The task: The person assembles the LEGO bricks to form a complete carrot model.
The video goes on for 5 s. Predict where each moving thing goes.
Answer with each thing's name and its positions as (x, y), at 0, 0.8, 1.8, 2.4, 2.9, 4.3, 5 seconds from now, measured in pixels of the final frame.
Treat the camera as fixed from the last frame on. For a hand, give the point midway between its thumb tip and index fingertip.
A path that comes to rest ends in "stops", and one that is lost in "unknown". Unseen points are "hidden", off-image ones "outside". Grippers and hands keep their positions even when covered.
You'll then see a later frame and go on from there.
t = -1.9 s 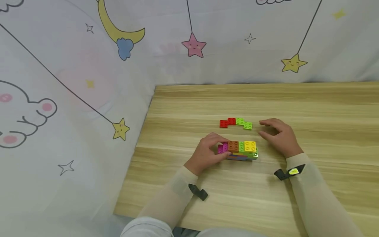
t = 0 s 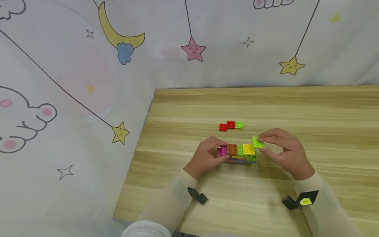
lime green LEGO brick: (258, 142) (256, 148) (256, 149) stops
red LEGO brick: (223, 127) (223, 127) (223, 127) (223, 127) (223, 127) (221, 128) (238, 148)
left hand: (226, 151) (226, 151) (226, 150) (219, 140) (218, 126) (217, 128) (233, 149)
right hand: (253, 145) (252, 153) (250, 152) stops

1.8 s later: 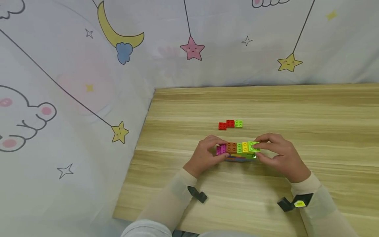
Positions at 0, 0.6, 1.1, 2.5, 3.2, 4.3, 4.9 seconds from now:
red LEGO brick: (223, 126) (223, 126) (223, 126) (220, 127) (237, 146) stops
left hand: (225, 149) (218, 139) (217, 125) (216, 127) (232, 148) stops

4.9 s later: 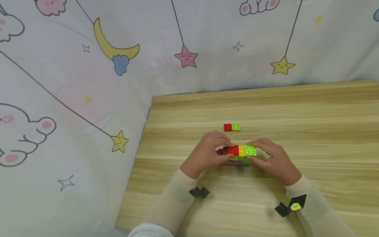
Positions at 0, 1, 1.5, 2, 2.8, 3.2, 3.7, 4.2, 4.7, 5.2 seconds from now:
left hand: (230, 151) (229, 153) (232, 153) (231, 153) (230, 154) (230, 154) (230, 155) (230, 154) (230, 155) (221, 136)

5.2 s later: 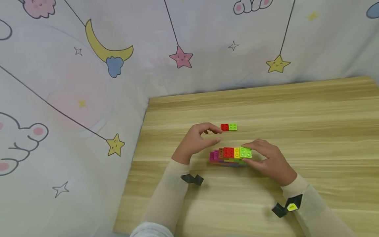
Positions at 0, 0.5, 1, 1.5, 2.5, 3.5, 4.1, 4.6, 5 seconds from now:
red LEGO brick: (224, 127) (224, 127) (225, 128) (223, 126) (218, 150) (219, 153) stops
left hand: (218, 136) (216, 125) (221, 128) (220, 127) (215, 150) (216, 154) (216, 153) (212, 132) (221, 128)

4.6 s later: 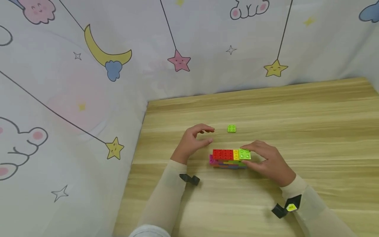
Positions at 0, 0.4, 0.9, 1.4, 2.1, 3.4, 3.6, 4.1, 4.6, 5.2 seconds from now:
lime green LEGO brick: (232, 128) (232, 128) (232, 128) (231, 128) (218, 132) (213, 153) (213, 153) (213, 155) (213, 154) (213, 150)
left hand: (210, 135) (220, 130) (227, 129) (227, 129) (214, 134) (208, 154) (208, 154) (208, 156) (209, 154) (209, 160)

